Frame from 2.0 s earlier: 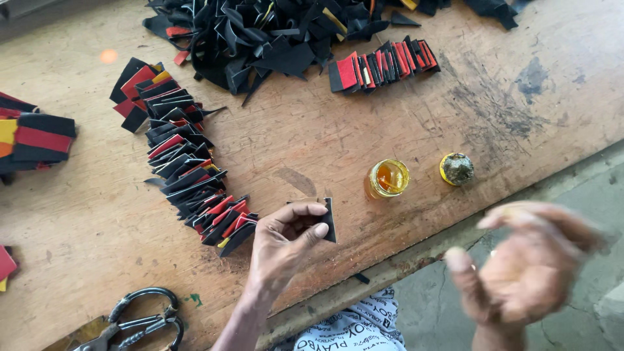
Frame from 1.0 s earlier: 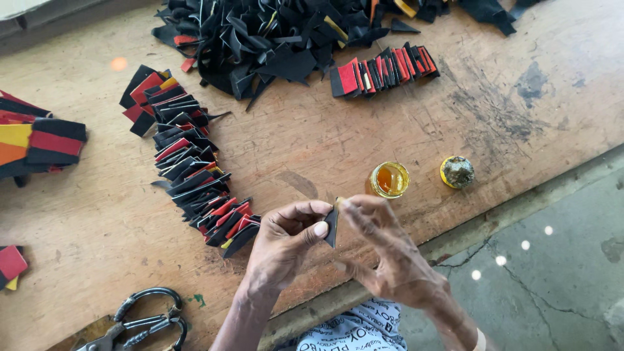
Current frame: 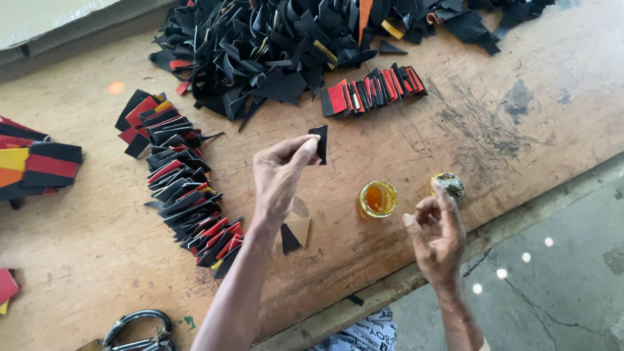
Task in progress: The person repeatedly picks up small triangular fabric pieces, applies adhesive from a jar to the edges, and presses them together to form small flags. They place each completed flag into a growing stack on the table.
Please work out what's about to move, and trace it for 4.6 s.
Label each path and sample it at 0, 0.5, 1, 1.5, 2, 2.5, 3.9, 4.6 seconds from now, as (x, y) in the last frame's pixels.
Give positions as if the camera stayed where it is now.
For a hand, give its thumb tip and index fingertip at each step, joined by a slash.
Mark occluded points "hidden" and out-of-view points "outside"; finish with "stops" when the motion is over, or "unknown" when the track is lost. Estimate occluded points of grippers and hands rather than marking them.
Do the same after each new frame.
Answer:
black fabric piece: (320, 143) (335, 99) (331, 100) (331, 100) (331, 100) (331, 100) (331, 100) hidden
tan and black fabric piece: (294, 235) (294, 235) (294, 235) (299, 230) (303, 233) (320, 231) (315, 204) (328, 99)
left hand: (314, 146)/(314, 134) (334, 96)/(330, 87) (338, 110)/(327, 100) (298, 239)/(289, 219) (307, 227)/(304, 213) (308, 237)/(314, 217) (315, 223)/(309, 215) (326, 105)/(322, 93)
right hand: (407, 217)/(432, 183) (402, 214)/(422, 180) (406, 209)/(428, 174) (374, 237)/(379, 199) (395, 243)/(411, 203) (334, 292)/(340, 218) (414, 229)/(459, 185) (406, 211)/(426, 180)

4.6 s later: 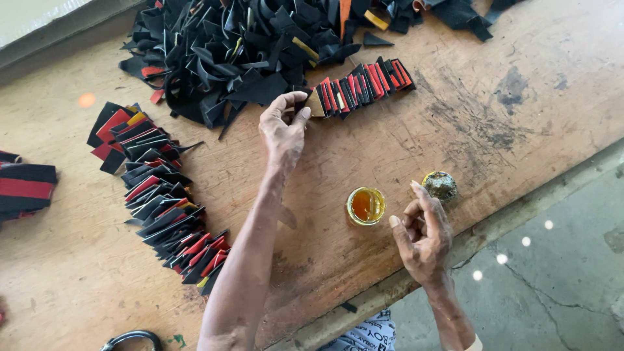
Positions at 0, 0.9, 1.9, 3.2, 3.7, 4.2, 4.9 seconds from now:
black fabric piece: hidden hidden hidden (301, 253) (297, 245) (300, 243) (314, 239)
left hand: (309, 109)/(304, 97) (248, 194)/(250, 175) (224, 300)/(226, 289) (280, 268)/(284, 241) (276, 262)/(280, 234) (279, 260)/(281, 231) (303, 266)/(299, 251)
right hand: (395, 219)/(415, 186) (375, 195)/(351, 195) (363, 250)/(360, 214) (308, 328)/(302, 264) (306, 334)/(286, 295) (306, 304)/(301, 263) (392, 231)/(417, 198)

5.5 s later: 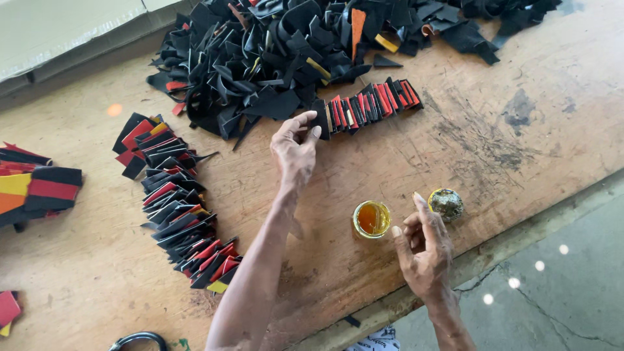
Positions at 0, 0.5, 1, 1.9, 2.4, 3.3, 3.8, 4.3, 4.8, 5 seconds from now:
black and yellow fabric piece: (223, 281) (223, 281) (231, 280) (247, 277) (306, 274) (298, 260) (296, 240) (310, 127) (319, 121) (317, 123)
left hand: (319, 127)/(313, 112) (319, 132)/(314, 118) (228, 282)/(235, 265) (235, 288)/(231, 273) (287, 285)/(292, 259) (278, 272)/(281, 247) (291, 254)/(286, 252) (310, 131)/(305, 117) (318, 125)/(315, 112) (306, 125)/(309, 104)
right hand: (394, 229)/(416, 195) (395, 225)/(418, 192) (393, 273)/(395, 227) (377, 280)/(374, 247) (313, 339)/(315, 266) (308, 343)/(287, 322) (397, 241)/(427, 204) (394, 227)/(412, 192) (396, 226)/(415, 189) (396, 226)/(417, 188)

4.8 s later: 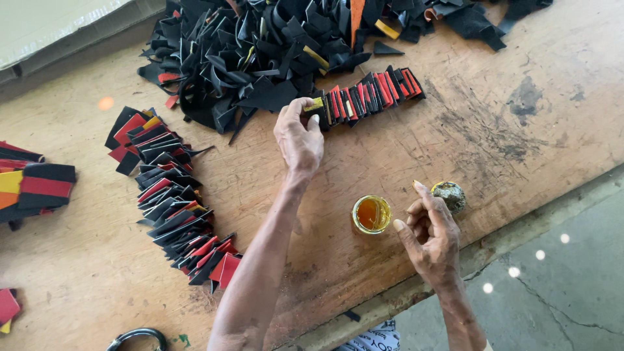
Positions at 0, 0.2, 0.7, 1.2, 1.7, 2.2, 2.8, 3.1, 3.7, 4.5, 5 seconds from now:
red triangular fabric piece: (225, 269) (225, 269) (225, 269) (225, 269) (237, 279) (245, 268) (293, 267) (292, 261) (287, 253) (300, 280) (296, 156)
left hand: (315, 117)/(311, 103) (302, 117)/(304, 95) (288, 92)/(294, 73) (220, 271)/(219, 247) (220, 296)/(223, 279) (223, 279)/(222, 273) (277, 287)/(281, 254) (276, 281)/(280, 249) (269, 274)/(273, 242) (283, 297)/(286, 261) (292, 180)/(293, 170)
right hand: (396, 222)/(416, 184) (396, 221)/(418, 182) (399, 221)/(421, 181) (407, 262)/(403, 226) (362, 259)/(361, 221) (391, 274)/(395, 242) (300, 332)/(299, 258) (300, 331)/(297, 259) (298, 316)/(275, 300) (321, 269)/(309, 238) (399, 232)/(422, 199)

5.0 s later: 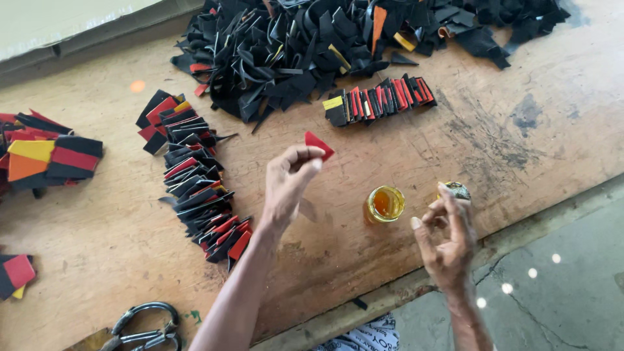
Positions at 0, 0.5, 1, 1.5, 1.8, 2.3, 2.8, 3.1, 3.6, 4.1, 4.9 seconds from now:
red triangular fabric piece: (319, 146) (331, 110) stops
black and orange-red fabric piece: (240, 246) hidden hidden hidden hidden hidden (237, 240) (290, 244) (306, 241) (307, 245) (320, 261)
left hand: (317, 164)/(318, 156) (337, 112)/(334, 99) (344, 113)/(346, 98) (265, 198)/(274, 179) (235, 252)/(248, 225) (237, 261)/(246, 248) (229, 248)/(217, 237) (287, 258)/(283, 236) (298, 246)/(302, 228) (299, 249)/(304, 229) (310, 265)/(316, 233)
right hand: (415, 218)/(439, 185) (411, 216)/(435, 181) (408, 217)/(433, 182) (415, 217)/(442, 184) (395, 235)/(408, 194) (382, 244)/(376, 205) (384, 238)/(385, 199) (390, 241)/(391, 207) (348, 299)/(353, 236) (318, 303)/(317, 231) (335, 259)/(341, 209)

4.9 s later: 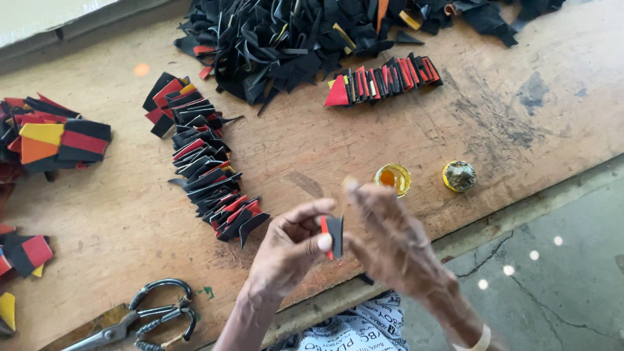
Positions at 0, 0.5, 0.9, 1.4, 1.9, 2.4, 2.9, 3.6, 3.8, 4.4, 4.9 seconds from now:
black and orange-red fabric piece: (332, 237) (336, 120) (340, 86) stops
black triangular fabric piece: (252, 227) (252, 227) hidden hidden hidden hidden (261, 211) (316, 219) (316, 214) (308, 196) (309, 194)
left hand: (323, 240)/(328, 210) (335, 135)/(335, 125) (341, 93)/(337, 79) (342, 95)/(335, 74) (252, 226)/(257, 201) (257, 231)/(265, 218) (252, 209)/(249, 200) (308, 219)/(311, 196) (307, 217)/(309, 191) (305, 215)/(302, 174) (306, 215)/(304, 175)
right hand: (347, 236)/(355, 185) (419, 191)/(444, 157) (411, 193)/(435, 156) (410, 191)/(433, 155) (411, 219)/(418, 171) (394, 213)/(392, 182) (453, 199)/(493, 162) (326, 261)/(330, 186) (327, 264)/(326, 196) (323, 271)/(316, 230) (335, 262)/(321, 234)

